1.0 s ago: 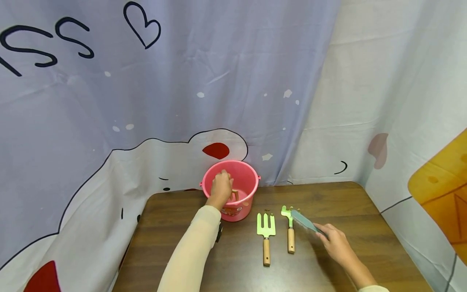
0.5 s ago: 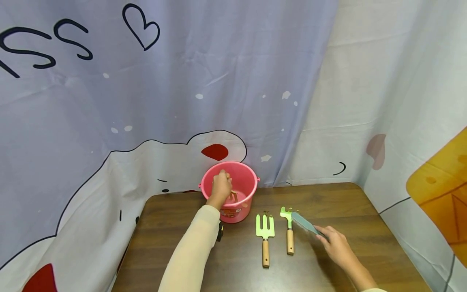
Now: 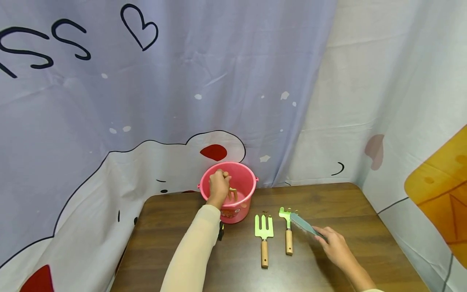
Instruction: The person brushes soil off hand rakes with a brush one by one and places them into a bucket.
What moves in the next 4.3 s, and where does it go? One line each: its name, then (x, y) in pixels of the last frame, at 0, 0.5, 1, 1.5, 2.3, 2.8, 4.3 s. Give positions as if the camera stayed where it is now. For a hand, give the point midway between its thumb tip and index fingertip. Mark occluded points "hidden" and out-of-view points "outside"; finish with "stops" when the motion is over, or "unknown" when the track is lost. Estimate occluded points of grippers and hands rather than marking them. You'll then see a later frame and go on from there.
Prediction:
left hand: (228, 176) (230, 175) (230, 173) (230, 173) (230, 176) (232, 187) (253, 239)

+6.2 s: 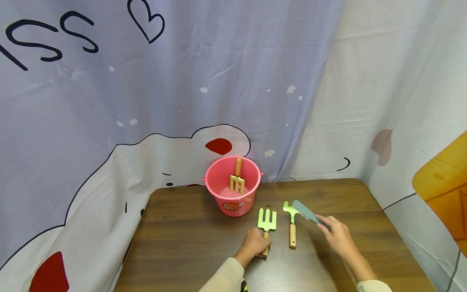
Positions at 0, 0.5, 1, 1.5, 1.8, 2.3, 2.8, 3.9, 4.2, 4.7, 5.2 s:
teal cleaning brush: (312, 216) (313, 216) (312, 217) (309, 217) (306, 215) (297, 213) (288, 213) (287, 203) (285, 200) (292, 195) (287, 206)
light green hand fork with wooden handle: (266, 231) (267, 229) (266, 228) (264, 226) (267, 224) (271, 221) stops
left hand: (267, 240) (268, 235) (267, 231) (266, 232) (269, 230) (274, 229) stops
right hand: (315, 219) (316, 219) (315, 219) (312, 219) (310, 217) (301, 215) (291, 214) (291, 204) (291, 200) (296, 196) (292, 207)

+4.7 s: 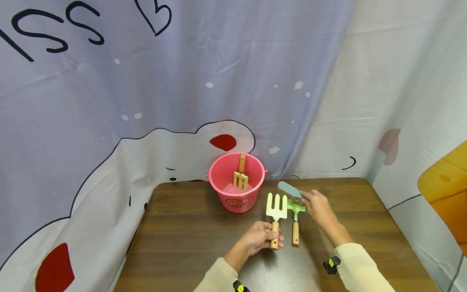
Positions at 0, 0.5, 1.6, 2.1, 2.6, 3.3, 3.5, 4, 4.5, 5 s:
teal cleaning brush: (296, 193) (291, 205) (290, 198) (295, 192) (300, 196) (298, 202) (297, 204) (289, 214) (286, 218) (288, 212)
right hand: (300, 194) (296, 206) (295, 200) (301, 195) (305, 200) (303, 205) (302, 208) (294, 216) (290, 218) (291, 213)

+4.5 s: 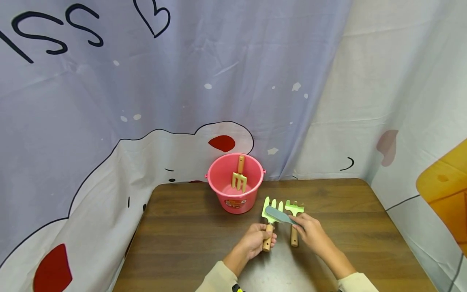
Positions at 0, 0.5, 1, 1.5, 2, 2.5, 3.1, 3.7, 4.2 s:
teal cleaning brush: (285, 218) (286, 213) (288, 205) (294, 198) (286, 209) (283, 214) (286, 207) (299, 198) (307, 203)
light green hand fork with wooden handle: (270, 224) (271, 226) (272, 227) (271, 226) (270, 223) (270, 225) (270, 226) (269, 222) (259, 204)
left hand: (273, 229) (274, 231) (275, 234) (274, 232) (273, 229) (274, 230) (273, 232) (271, 229) (260, 209)
right hand: (289, 219) (290, 213) (293, 207) (298, 200) (292, 211) (288, 215) (291, 208) (303, 202) (311, 206)

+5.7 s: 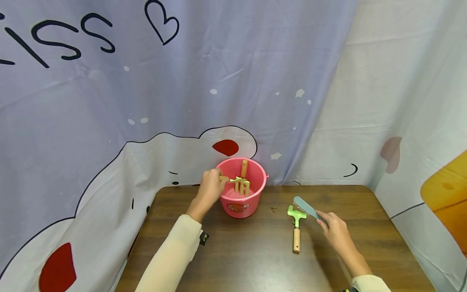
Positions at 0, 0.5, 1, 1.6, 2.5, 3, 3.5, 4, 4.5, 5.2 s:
teal cleaning brush: (312, 211) (306, 221) (305, 223) (305, 223) (306, 223) (307, 225) (308, 223) (315, 220) (321, 218) (323, 219)
light green hand fork with wooden handle: (231, 181) (235, 183) (234, 184) (236, 184) (238, 182) stops
left hand: (226, 179) (231, 180) (232, 178) (235, 179) (239, 175) (241, 174) (241, 173) (236, 173) (240, 178) (255, 198)
right hand: (315, 214) (310, 224) (309, 226) (309, 226) (310, 226) (311, 227) (312, 227) (320, 224) (326, 222) (328, 223)

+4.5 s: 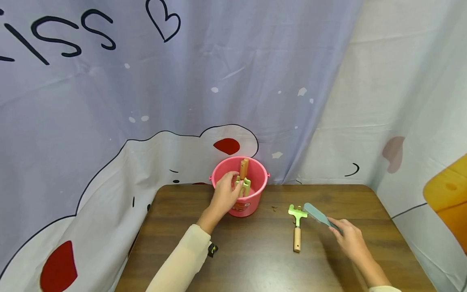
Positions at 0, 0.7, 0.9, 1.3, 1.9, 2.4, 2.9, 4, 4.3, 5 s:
teal cleaning brush: (322, 217) (324, 219) (322, 220) (321, 223) (320, 224) stops
left hand: (241, 177) (256, 198) (263, 206) (272, 219) (279, 221) (288, 226) (296, 234) (293, 229) (292, 231) (291, 227)
right hand: (327, 222) (329, 223) (328, 225) (327, 228) (326, 229) stops

